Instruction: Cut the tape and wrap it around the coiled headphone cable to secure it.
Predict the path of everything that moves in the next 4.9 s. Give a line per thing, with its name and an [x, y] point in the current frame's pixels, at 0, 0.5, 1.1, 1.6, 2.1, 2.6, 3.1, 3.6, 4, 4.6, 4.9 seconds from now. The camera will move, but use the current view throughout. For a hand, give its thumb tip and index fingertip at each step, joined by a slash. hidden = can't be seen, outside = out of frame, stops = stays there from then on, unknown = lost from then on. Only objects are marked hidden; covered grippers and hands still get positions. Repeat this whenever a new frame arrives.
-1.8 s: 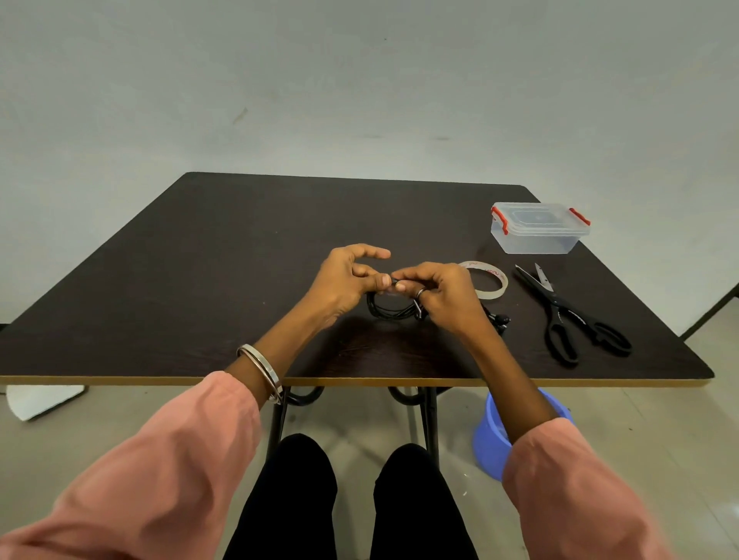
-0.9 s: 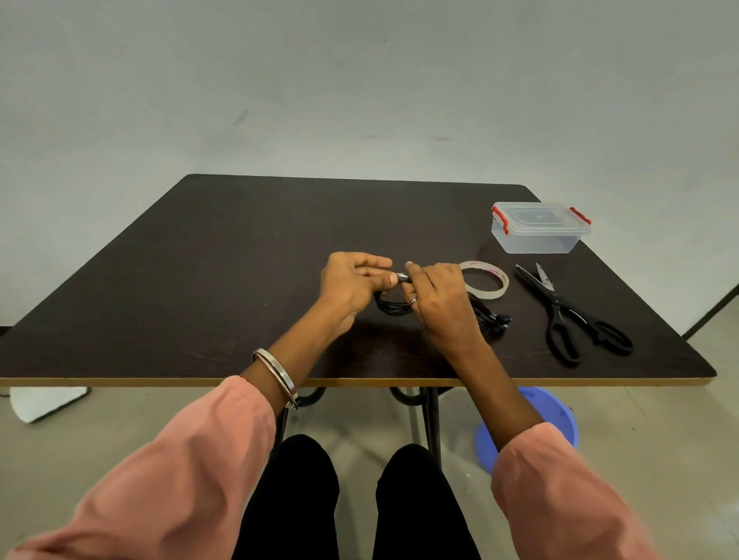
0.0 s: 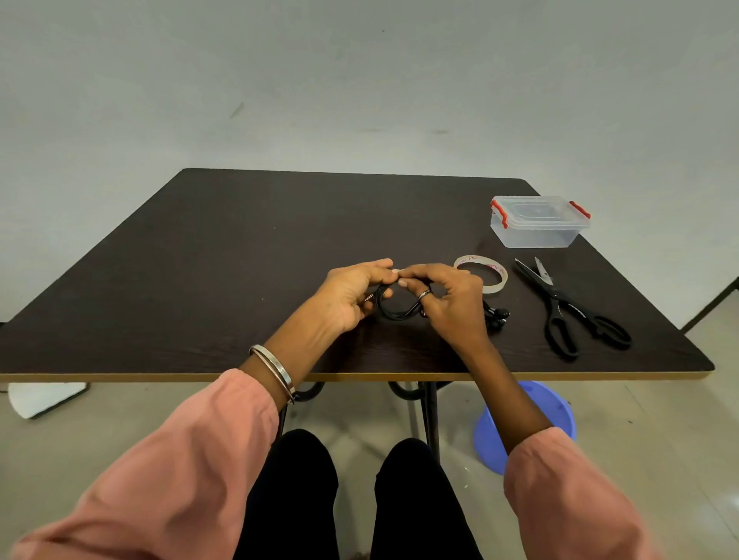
coiled black headphone cable: [401, 299] [399, 300] [396, 301] [393, 308] [396, 312] [396, 311] [387, 297] [371, 293] [358, 291] [400, 279] [400, 279]
left hand: [398, 277]/[396, 262] [402, 277]/[396, 257] [394, 277]/[389, 257] [392, 283]/[382, 262] [396, 292]/[391, 278] [392, 288]/[394, 286] [384, 273]/[383, 274] [369, 271]/[373, 269] [361, 282]/[357, 283] [418, 260]/[420, 254] [452, 274]/[451, 267]
right hand: [405, 277]/[404, 268] [412, 269]/[410, 265] [403, 277]/[402, 269] [403, 282]/[398, 275] [402, 284]/[399, 277] [402, 284]/[403, 250] [415, 261]/[416, 224] [381, 274]/[386, 270] [389, 265]/[388, 286] [464, 278]/[469, 278] [461, 282]/[463, 280]

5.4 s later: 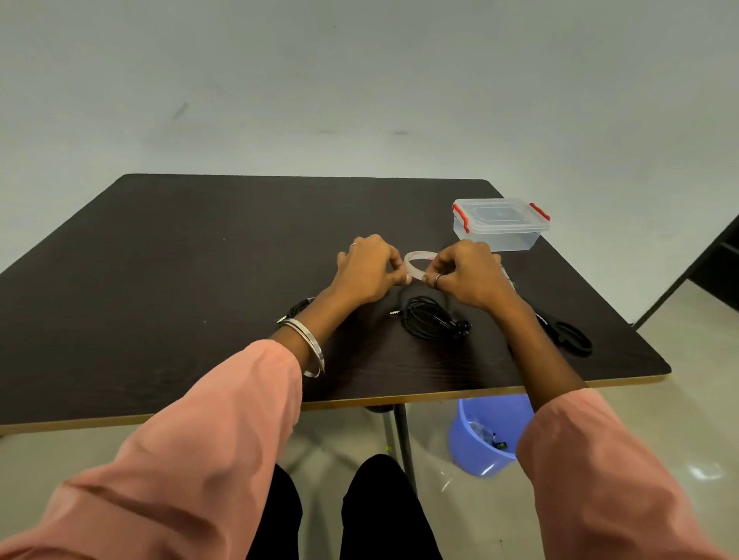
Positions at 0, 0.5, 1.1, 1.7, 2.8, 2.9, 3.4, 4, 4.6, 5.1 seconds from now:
roll of clear tape: [426, 267] [428, 265] [437, 266] [440, 263] [453, 275] [452, 275] [451, 269] [453, 270] stops
left hand: [409, 276]/[403, 276] [405, 280]/[406, 280] [404, 279]/[402, 283] [422, 273]/[419, 272] [403, 272]/[404, 262] [403, 278]/[403, 267] [397, 280]/[396, 276] [424, 274]/[423, 273] [427, 284]/[421, 281] [421, 281]/[422, 264]
right hand: [424, 276]/[426, 277] [432, 276]/[430, 276] [442, 269]/[441, 271] [441, 269]/[442, 270] [461, 287]/[458, 287] [457, 290]/[455, 285] [442, 276]/[431, 265] [438, 277]/[433, 267] stops

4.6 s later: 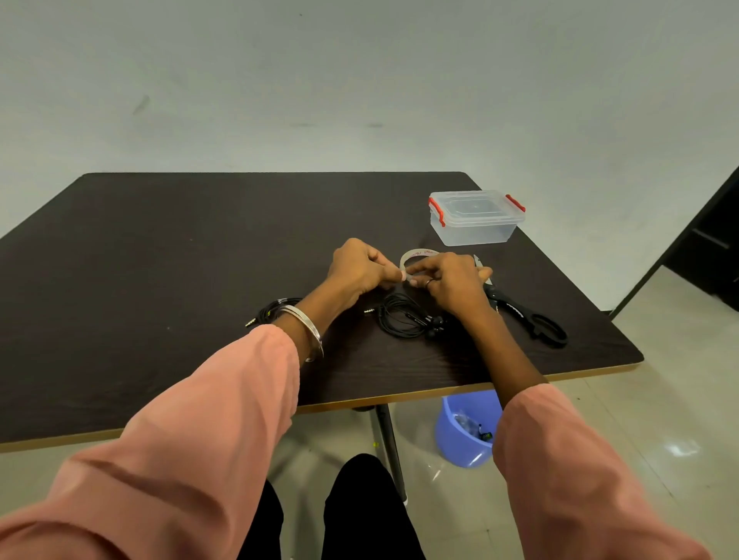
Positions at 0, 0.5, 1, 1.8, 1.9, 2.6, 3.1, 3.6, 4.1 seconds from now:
roll of clear tape: [423, 267] [428, 267] [427, 269] [431, 269] [432, 270] [433, 281] stops
black scissors: [510, 308] [510, 308] [510, 308] [510, 308] [510, 308] [502, 306] [520, 309] [471, 278] [433, 279]
left hand: [402, 280]/[396, 277] [396, 277]/[397, 260] [383, 278]/[393, 269] [378, 278]/[380, 277] [377, 279]/[381, 279] [380, 273]/[383, 275] [374, 265]/[377, 270] [358, 250]/[363, 255] [355, 246]/[365, 249]
right hand: [414, 274]/[409, 263] [416, 276]/[413, 263] [416, 277]/[413, 265] [420, 275]/[417, 264] [421, 276]/[416, 263] [484, 310]/[519, 296] [503, 319]/[535, 290] [460, 312]/[483, 259] [447, 300]/[452, 245]

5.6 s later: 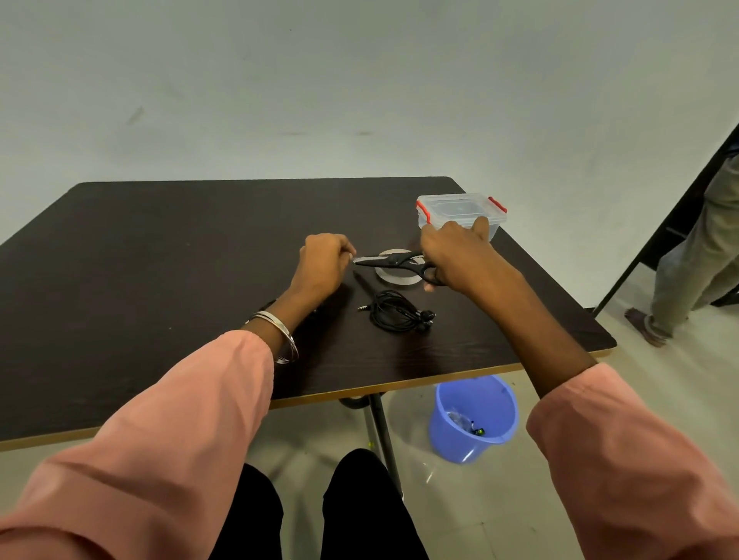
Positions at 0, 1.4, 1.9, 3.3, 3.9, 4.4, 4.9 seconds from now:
coiled black headphone cable: [398, 313] [398, 313] [398, 313] [398, 303] [383, 288] [383, 288] [387, 302]
black scissors: [408, 263] [466, 326] stops
left hand: [343, 250]/[351, 254] [338, 272]/[354, 250] [347, 274]/[357, 249] [384, 284]/[389, 292] [377, 263]/[382, 263] [372, 268]/[376, 272] [377, 281]/[382, 282]
right hand: [434, 274]/[432, 254] [392, 261]/[401, 271] [346, 264]/[351, 267] [417, 266]/[409, 268] [389, 262]/[386, 251] [405, 249]/[388, 247] [382, 276]/[377, 263]

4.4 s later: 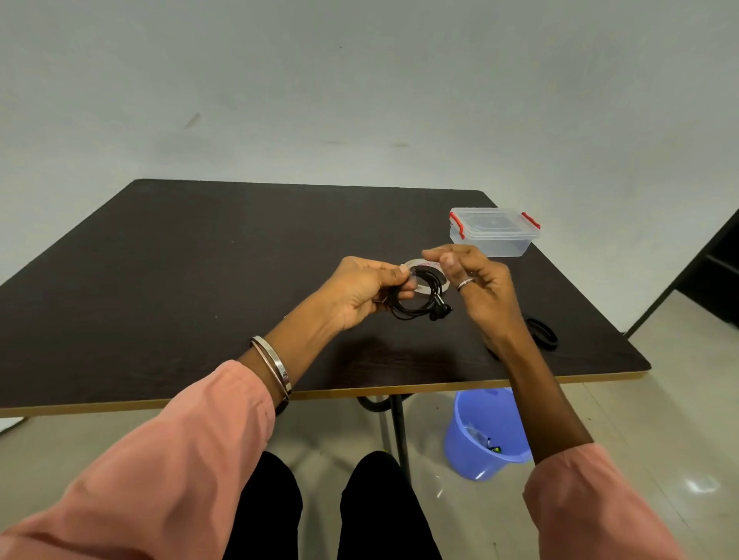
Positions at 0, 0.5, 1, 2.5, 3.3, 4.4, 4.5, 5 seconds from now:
coiled black headphone cable: [417, 293] [420, 307] [415, 306] [403, 308] [400, 311] [395, 329] stops
left hand: [409, 273]/[412, 277] [413, 285]/[417, 287] [412, 284]/[412, 285] [408, 287]/[408, 275] [398, 281]/[393, 274] [355, 269]/[357, 276] [350, 267]/[352, 273] [375, 235]/[380, 239]
right hand: [443, 257]/[426, 254] [418, 281]/[414, 269] [420, 289]/[418, 276] [416, 275]/[434, 252] [420, 301]/[405, 247] [396, 307]/[391, 303] [398, 306]/[395, 305] [462, 239]/[454, 252]

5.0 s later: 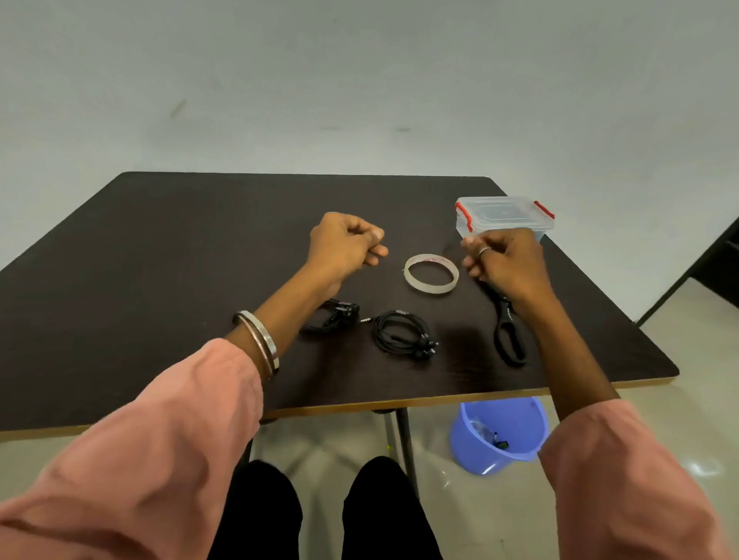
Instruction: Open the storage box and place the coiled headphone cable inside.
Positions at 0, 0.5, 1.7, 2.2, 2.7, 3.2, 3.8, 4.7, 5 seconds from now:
clear plastic box with red latches: [502, 224] [502, 228] [314, 263] [311, 265] [305, 262] stops
clear plastic lid: [503, 211] [504, 209] [315, 238] [312, 240] [312, 240] [311, 216] [214, 192] [181, 289] [181, 289]
left hand: [375, 232]/[381, 237] [460, 214]/[454, 221] [258, 228]/[269, 247] [232, 255]/[249, 266] [290, 281]/[290, 227] [297, 232]/[302, 217] [169, 202]/[189, 213] [205, 266]/[212, 275] [314, 290]/[318, 290]
right hand: [471, 235]/[462, 249] [532, 214]/[561, 216] [370, 240]/[373, 254] [380, 242]/[384, 256] [353, 268]/[355, 237] [362, 216]/[356, 209] [275, 207]/[290, 208] [324, 277]/[312, 275] [391, 309]/[399, 301]

